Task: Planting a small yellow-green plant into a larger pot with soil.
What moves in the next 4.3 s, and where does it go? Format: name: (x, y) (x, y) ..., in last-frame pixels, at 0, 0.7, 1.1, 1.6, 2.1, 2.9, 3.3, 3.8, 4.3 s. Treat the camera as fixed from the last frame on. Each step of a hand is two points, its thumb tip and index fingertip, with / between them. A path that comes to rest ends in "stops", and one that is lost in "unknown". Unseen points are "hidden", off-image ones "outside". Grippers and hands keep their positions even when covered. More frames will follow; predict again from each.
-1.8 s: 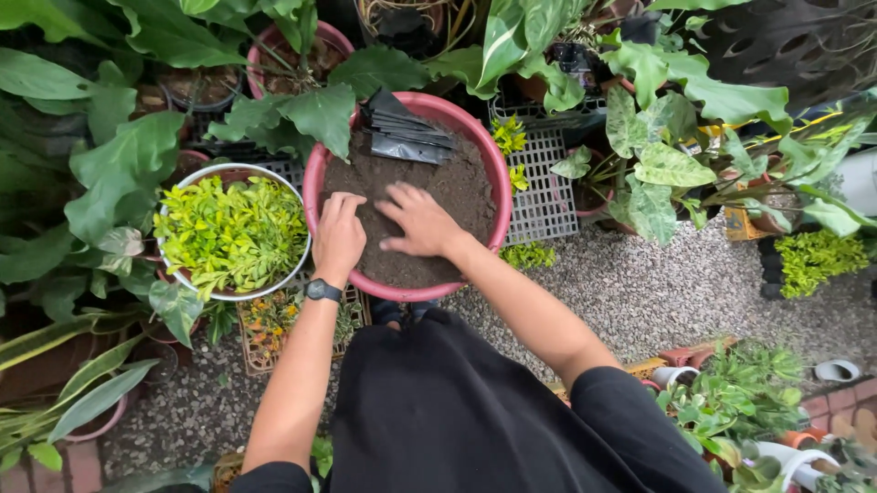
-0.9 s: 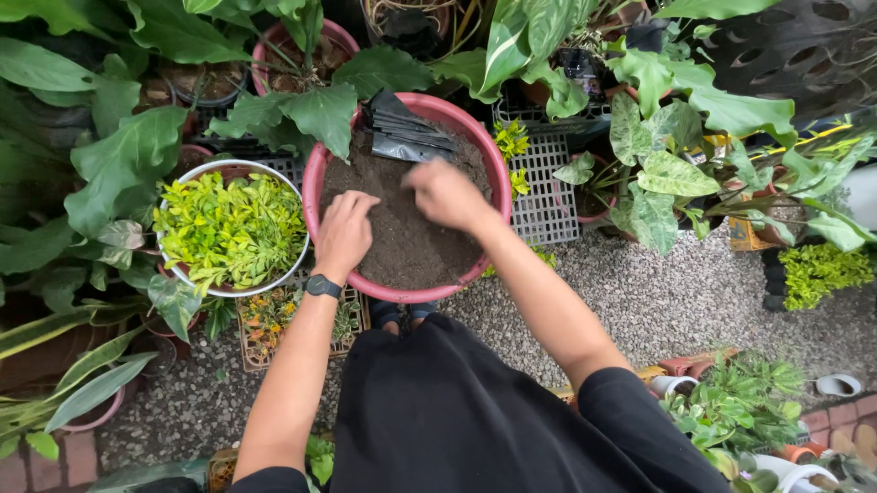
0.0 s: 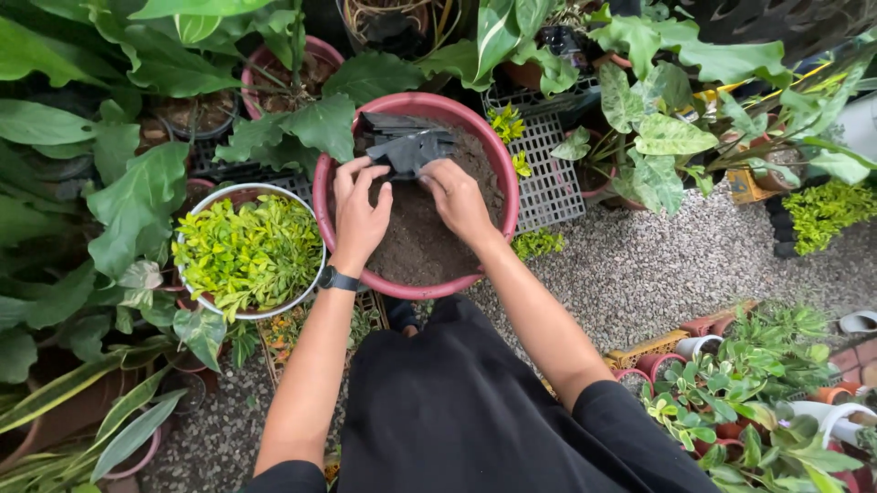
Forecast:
small black plastic grow bag: (408, 152) (390, 200) (389, 204) (400, 205) (410, 198) stops
left hand: (387, 187)/(384, 170) (385, 198)/(385, 189) (373, 213)/(371, 184) (387, 205)/(381, 188) (393, 202)/(389, 181) (397, 216)/(396, 193) (391, 217)/(392, 201) (386, 221)/(390, 203) (392, 207)/(395, 208)
right hand: (426, 180)/(424, 175) (403, 215)/(402, 202) (415, 209)/(415, 181) (425, 247)/(418, 221) (444, 186)/(438, 176) (411, 208)/(409, 199) (432, 209)/(419, 199) stops

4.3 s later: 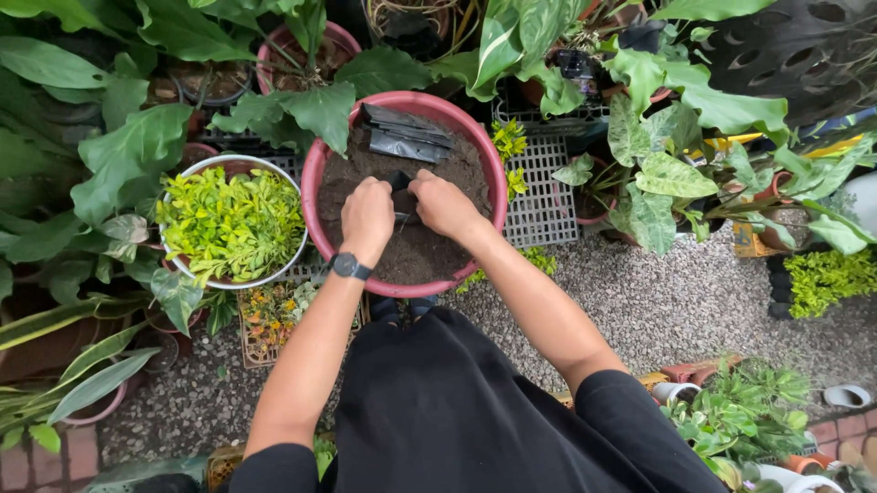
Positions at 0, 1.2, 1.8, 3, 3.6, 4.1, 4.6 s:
left hand: (384, 197)/(386, 199) (403, 235)/(407, 205) (392, 203)/(372, 209) (383, 193)/(374, 190) (390, 206)/(387, 182) stops
right hand: (423, 204)/(415, 196) (442, 242)/(434, 230) (400, 194)/(396, 181) (445, 189)/(440, 183) (427, 263)/(417, 238) (413, 206)/(406, 194) (412, 203)/(405, 201)

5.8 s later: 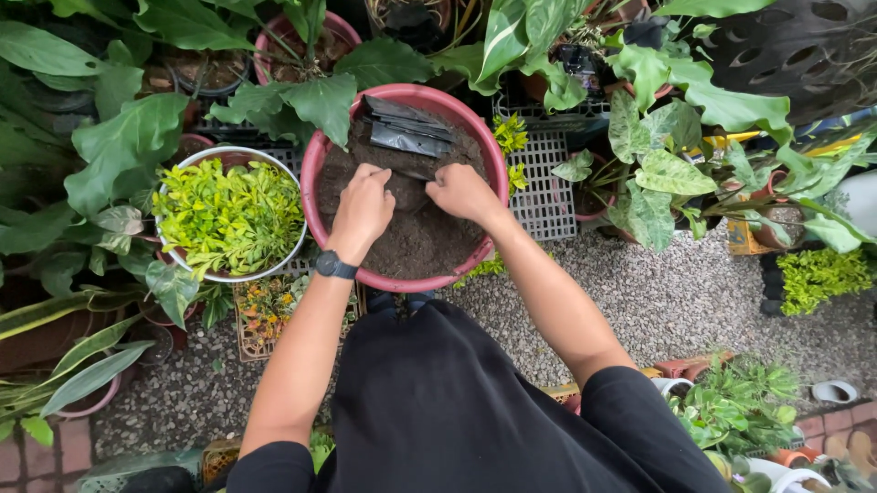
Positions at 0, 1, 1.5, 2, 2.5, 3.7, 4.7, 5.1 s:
right hand: (430, 186)/(443, 192) (434, 237)/(433, 208) (415, 248)/(420, 230) (422, 268)/(407, 250) (439, 210)/(428, 201) (472, 171)/(461, 169) (458, 162)/(454, 152) (457, 188)/(459, 161)

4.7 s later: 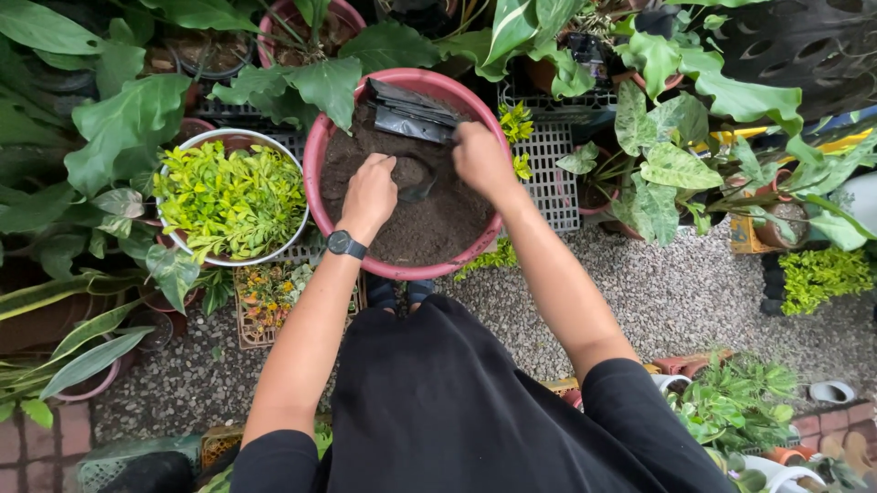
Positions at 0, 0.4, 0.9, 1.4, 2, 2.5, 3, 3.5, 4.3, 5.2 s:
left hand: (387, 181)/(393, 160) (389, 181)/(394, 161) (391, 178)/(394, 153) (389, 181)/(396, 155) (388, 180)/(394, 158) (389, 179)/(398, 164) (388, 179)/(397, 158) (391, 179)/(396, 158) (357, 173)/(339, 179) (388, 174)/(379, 179)
right hand: (462, 147)/(458, 137) (460, 175)/(463, 147) (446, 221)/(436, 191) (407, 178)/(408, 161) (422, 169)/(409, 165) (404, 167)/(408, 166) (447, 145)/(461, 158) (442, 227)/(453, 200) (460, 215)/(453, 206) (426, 176)/(415, 166)

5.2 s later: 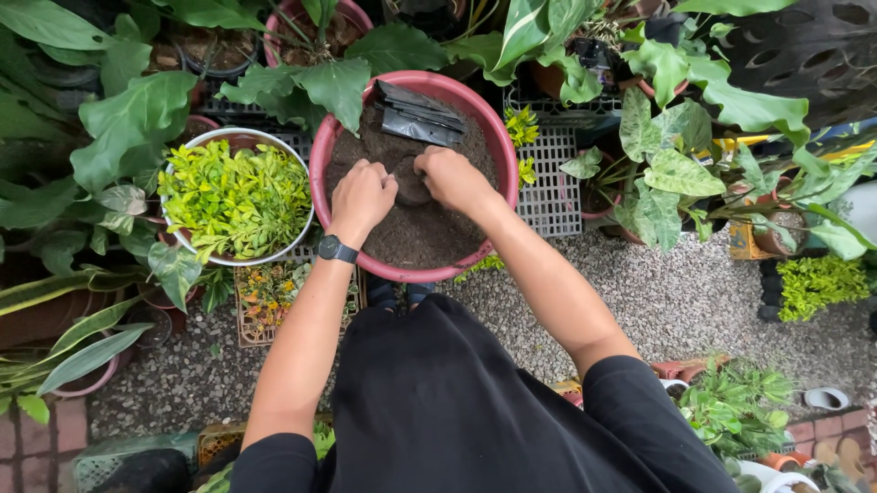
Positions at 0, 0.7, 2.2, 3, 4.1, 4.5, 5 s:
left hand: (392, 179)/(383, 183) (396, 169)/(404, 164) (392, 176)/(395, 167) (388, 172)/(394, 161) (385, 166)/(375, 169) (390, 184)/(380, 187) (384, 175)/(372, 185)
right hand: (430, 180)/(419, 171) (448, 193)/(449, 175) (421, 187)/(410, 168) (420, 169)/(413, 163) (429, 171)/(451, 172) (431, 181)/(442, 183) (440, 164)/(451, 172)

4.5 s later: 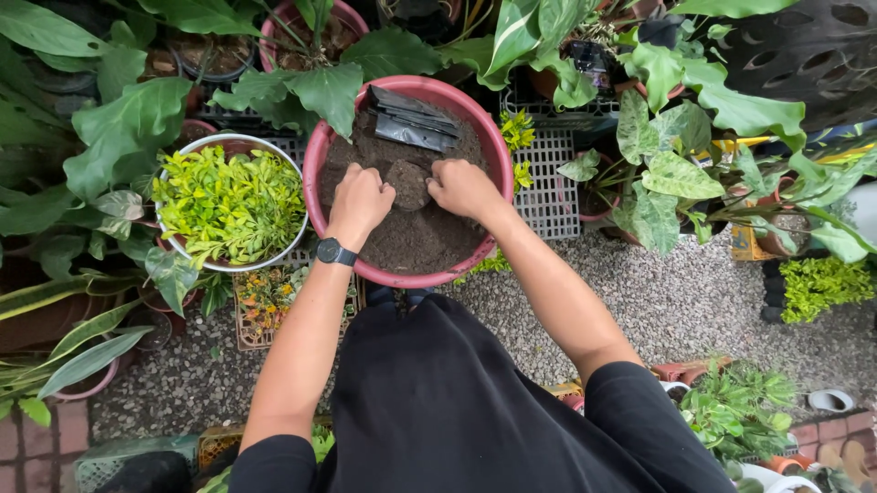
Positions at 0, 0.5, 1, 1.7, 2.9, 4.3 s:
left hand: (389, 186)/(379, 189) (382, 178)/(370, 188) (386, 183)/(378, 189) (389, 177)/(377, 189) (392, 180)/(389, 162) (372, 169)/(365, 170)
right hand: (429, 183)/(440, 185) (438, 166)/(449, 174) (431, 178)/(438, 182) (384, 265)/(369, 237) (420, 188)/(404, 173) (456, 253)/(442, 227)

